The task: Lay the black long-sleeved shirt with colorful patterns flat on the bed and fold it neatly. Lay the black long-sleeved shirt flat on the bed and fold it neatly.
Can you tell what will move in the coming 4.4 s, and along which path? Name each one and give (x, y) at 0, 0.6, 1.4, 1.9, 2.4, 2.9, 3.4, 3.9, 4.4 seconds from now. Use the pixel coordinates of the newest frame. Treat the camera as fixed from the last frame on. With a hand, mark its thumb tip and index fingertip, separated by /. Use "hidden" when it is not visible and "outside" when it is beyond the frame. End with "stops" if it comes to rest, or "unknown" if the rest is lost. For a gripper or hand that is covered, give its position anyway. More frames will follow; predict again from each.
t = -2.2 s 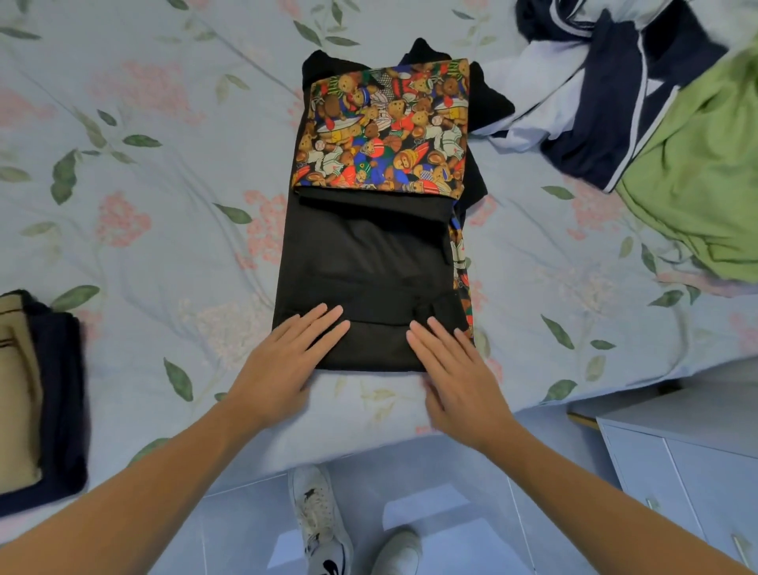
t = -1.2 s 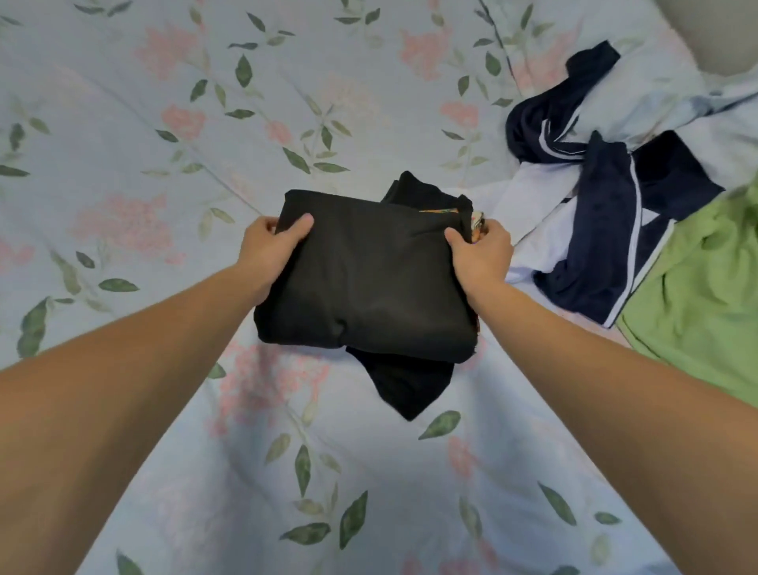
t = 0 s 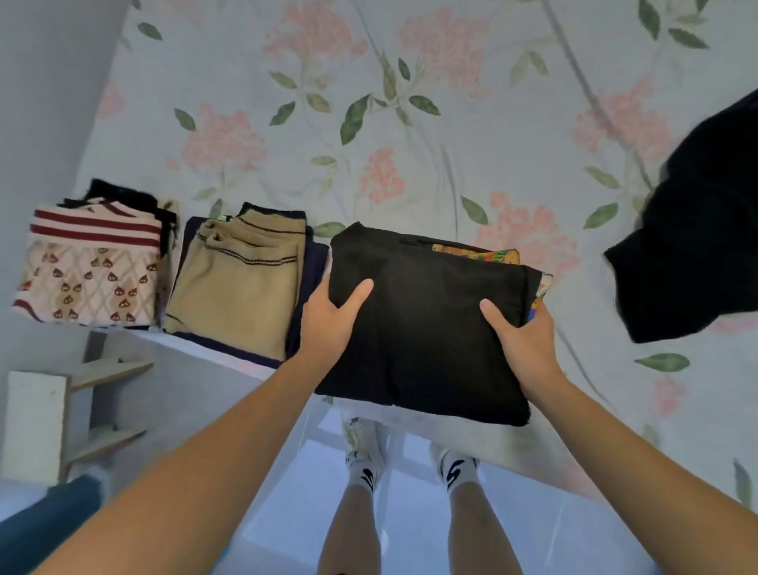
black shirt with colorful patterns: (426, 326) (412, 324) (403, 318) stops
plain black long-sleeved shirt: (705, 231) (705, 231) (705, 231) outside outside outside outside outside outside
left hand: (368, 279)/(347, 265) (411, 322)/(408, 278) (689, 283)/(701, 213) (749, 246)/(737, 247) outside outside outside outside (711, 306)/(700, 288)
right hand: (482, 299)/(503, 286) (424, 318)/(437, 278) (697, 266)/outside outside outside outside outside outside outside

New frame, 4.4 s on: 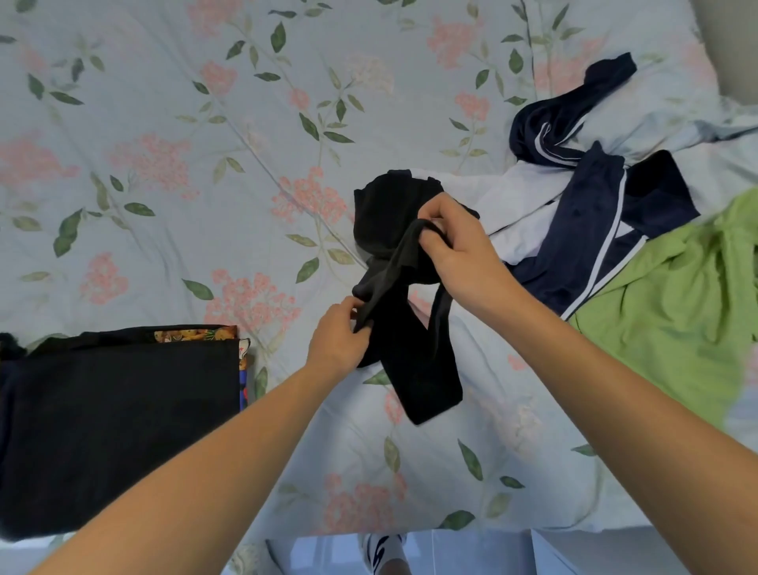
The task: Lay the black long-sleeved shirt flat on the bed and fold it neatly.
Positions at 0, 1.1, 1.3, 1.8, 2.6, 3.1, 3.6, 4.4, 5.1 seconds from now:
plain black long-sleeved shirt: (400, 285) hidden hidden hidden (371, 322) (373, 320) (379, 309) (384, 320) (396, 329)

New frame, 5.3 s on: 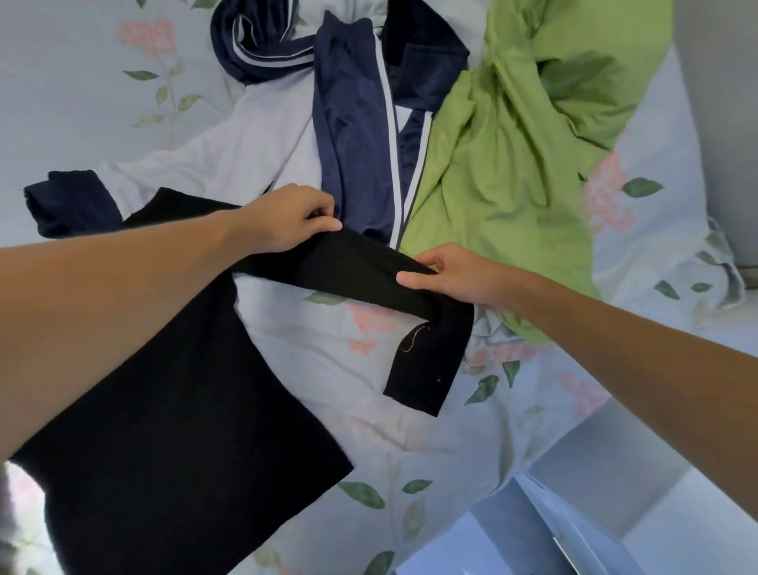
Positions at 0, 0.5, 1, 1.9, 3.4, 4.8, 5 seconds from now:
plain black long-sleeved shirt: (172, 421) (185, 421) (201, 446) (219, 469) (97, 467) (153, 403) (169, 409)
left hand: (338, 226)/(316, 233) (343, 226)/(340, 222) (373, 247)/(371, 246) (358, 270)/(381, 259) outside (467, 405)/(465, 349) (493, 407)/(490, 345)
right hand: (397, 277)/(398, 287) (436, 304)/(436, 293) (442, 312)/(446, 318) (509, 320)/(486, 302) outside (460, 320)/(448, 281) (461, 327)/(476, 309)

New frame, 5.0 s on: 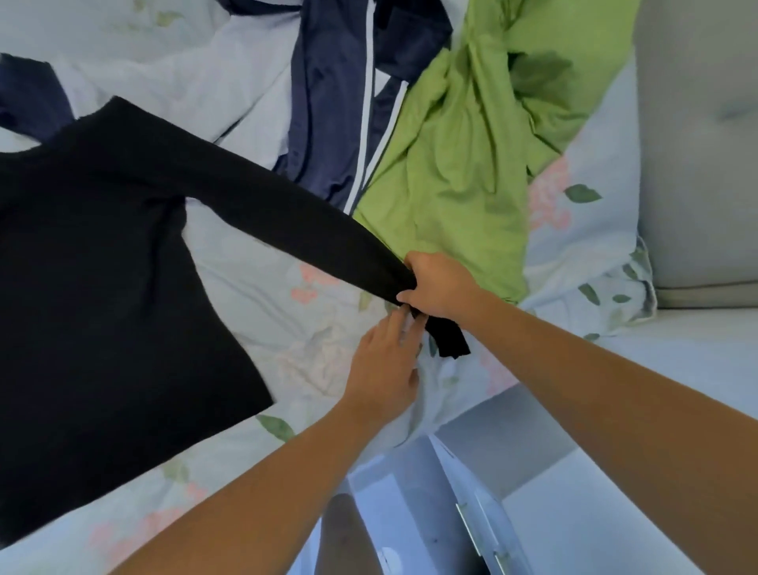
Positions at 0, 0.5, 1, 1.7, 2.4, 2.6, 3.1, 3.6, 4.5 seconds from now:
plain black long-sleeved shirt: (95, 314) (87, 315) (20, 320) outside outside outside outside outside outside
left hand: (413, 369)/(421, 313) (421, 336)/(395, 302) (235, 309)/(217, 331) outside outside outside outside outside outside
right hand: (399, 293)/(415, 279) (403, 279)/(390, 251) (270, 276)/(270, 270) outside outside outside outside outside outside

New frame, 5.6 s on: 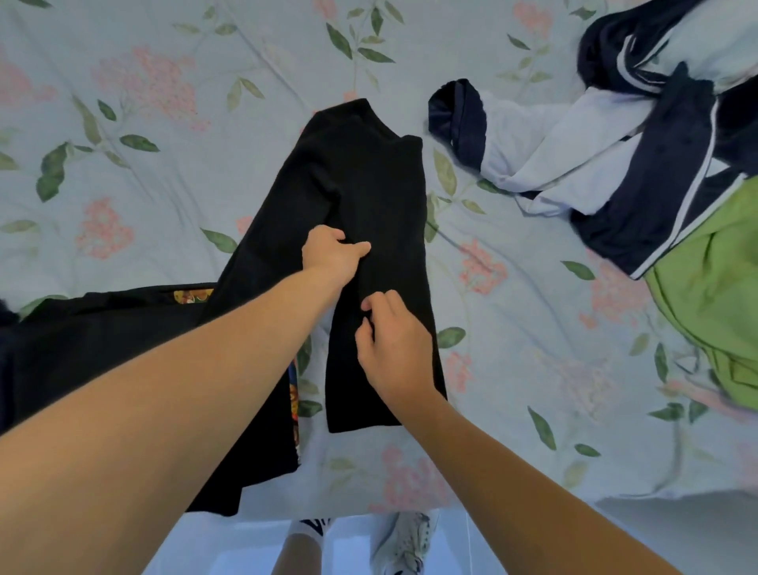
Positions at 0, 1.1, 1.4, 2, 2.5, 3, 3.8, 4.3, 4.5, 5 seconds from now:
plain black long-sleeved shirt: (379, 267) (382, 278) (387, 275) (371, 274) (359, 290) (361, 261) (363, 247) (372, 263) (380, 257) (374, 265)
left hand: (365, 241)/(341, 234) (340, 368)/(334, 377) (360, 383)/(344, 351) (213, 382)/(180, 384) (175, 370)/(198, 355) (225, 304)/(211, 288) (237, 247)/(237, 234) (290, 185)/(297, 181) (331, 128)/(328, 135) (356, 227)/(351, 178)
right hand: (371, 321)/(369, 313) (429, 369)/(426, 354) (435, 380)/(440, 338) (237, 375)/(214, 325) (233, 417)/(196, 361) (247, 238)/(256, 252) (272, 294)/(257, 249) (353, 170)/(362, 163) (387, 181)/(403, 175) (390, 224)/(380, 178)

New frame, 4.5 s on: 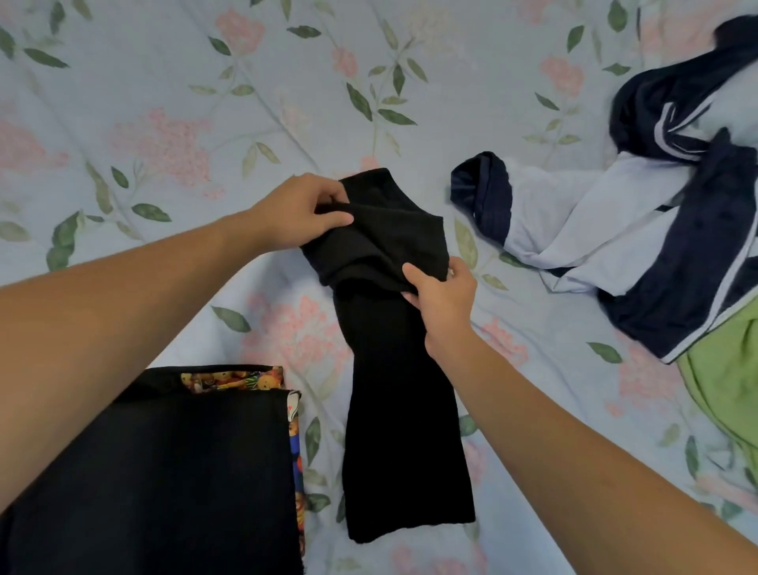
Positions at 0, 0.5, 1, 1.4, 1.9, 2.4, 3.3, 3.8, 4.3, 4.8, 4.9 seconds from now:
plain black long-sleeved shirt: (397, 350) (390, 351) (395, 349) (396, 320) (394, 311) (390, 289) (376, 258) (222, 421) (164, 476) (131, 431) (131, 431)
left hand: (350, 214)/(346, 220) (371, 308)/(368, 256) (341, 452)/(394, 404) (373, 439)/(391, 437) (365, 458)/(376, 407) (369, 372)/(378, 358) (355, 249)/(335, 238) (104, 445)/(89, 404) (136, 548)/(126, 481) (335, 395)/(319, 332) (402, 357)/(383, 296)
right hand: (406, 266)/(424, 258) (407, 305)/(398, 259) (465, 461)/(418, 434) (450, 433)/(445, 439) (466, 424)/(450, 396) (462, 355)/(446, 343) (398, 257)/(412, 246) (236, 461)/(276, 382) (171, 557)/(148, 494) (378, 405)/(382, 345) (455, 363)/(461, 305)

